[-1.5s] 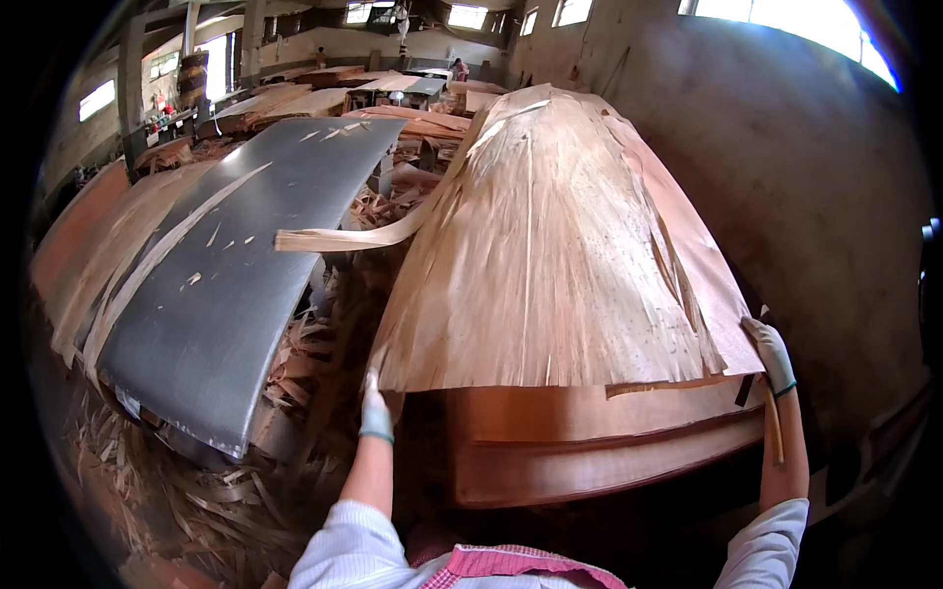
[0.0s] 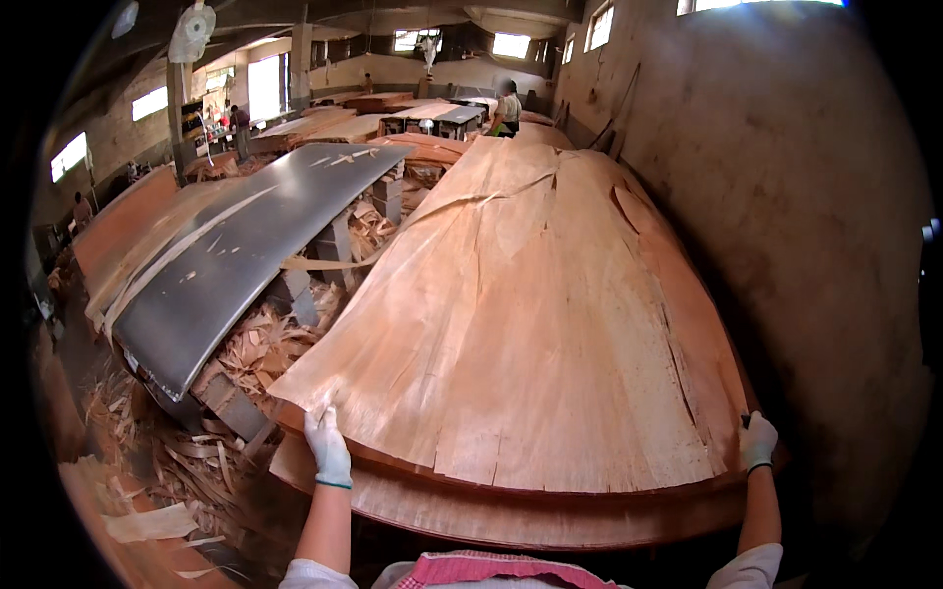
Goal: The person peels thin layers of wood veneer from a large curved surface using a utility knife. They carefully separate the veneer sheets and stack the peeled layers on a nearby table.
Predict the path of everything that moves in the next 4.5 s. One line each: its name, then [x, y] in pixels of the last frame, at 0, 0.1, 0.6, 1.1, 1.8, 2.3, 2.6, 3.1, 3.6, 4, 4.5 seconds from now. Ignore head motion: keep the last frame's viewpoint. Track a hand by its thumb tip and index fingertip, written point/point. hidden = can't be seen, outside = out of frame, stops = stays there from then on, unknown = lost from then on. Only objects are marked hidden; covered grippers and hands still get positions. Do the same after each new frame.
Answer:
large thin wood veneer sheet: [523, 302] [522, 302] [510, 314] [491, 348] [528, 365] [535, 326] [536, 300] stops
long bamboo pole: hidden hidden hidden hidden hidden hidden [766, 506] [760, 335] [521, 354] [312, 357] [275, 352]
small black utility knife: [746, 421] [742, 418] [719, 428] [719, 438] [712, 445] [730, 494] [767, 565] [812, 487] [627, 569] [363, 558] [268, 468]
left hand: [332, 407]/[330, 396] [337, 401]/[336, 389] [323, 411]/[328, 412] [319, 422]/[325, 429] [314, 421]/[313, 436] [425, 465]/[404, 441] [423, 467]/[406, 445] [424, 465]/[405, 442] [493, 478]/[500, 468] [249, 513]/[254, 520] [245, 455]/[242, 462]
right hand: [744, 422]/[753, 422] [739, 421]/[750, 420] [720, 435]/[729, 432] [716, 441]/[723, 438] [709, 452]/[718, 452] [724, 497]/[733, 497] [765, 566]/[772, 567] [807, 487]/[816, 484] [501, 536]/[498, 532] [346, 560]/[355, 571] [252, 470]/[257, 483]

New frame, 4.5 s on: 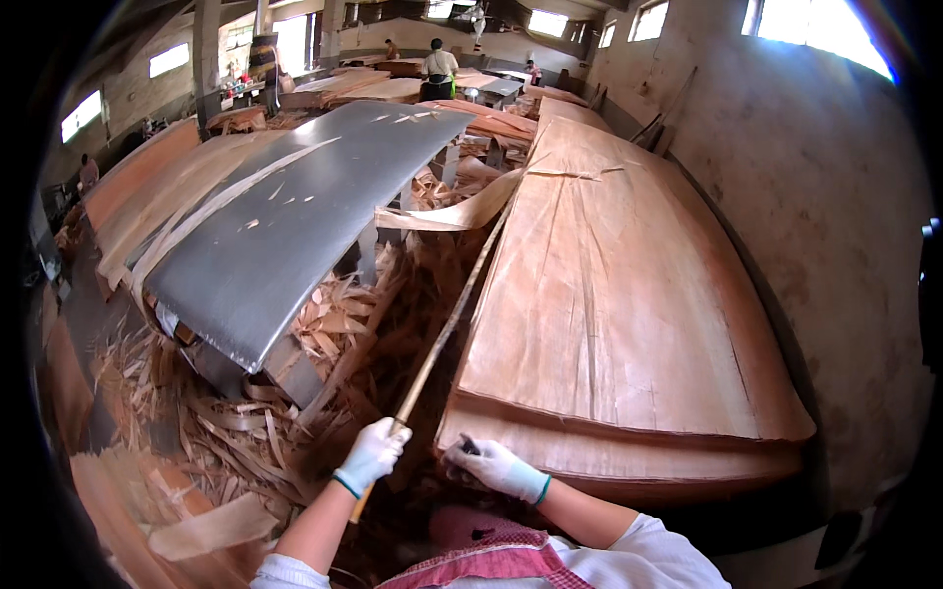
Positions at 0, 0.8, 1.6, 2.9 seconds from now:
long bamboo pole: [455, 314] [419, 251] [305, 240] [352, 249]
small black utility knife: [467, 445] [357, 321] [249, 340] [283, 305]
left hand: [408, 434]/[403, 443] [276, 403]/[277, 403] [170, 431]/[174, 435] [171, 443]/[179, 449]
right hand: [448, 450]/[444, 464] [365, 308]/[363, 316] [241, 338]/[250, 341] [291, 290]/[291, 299]

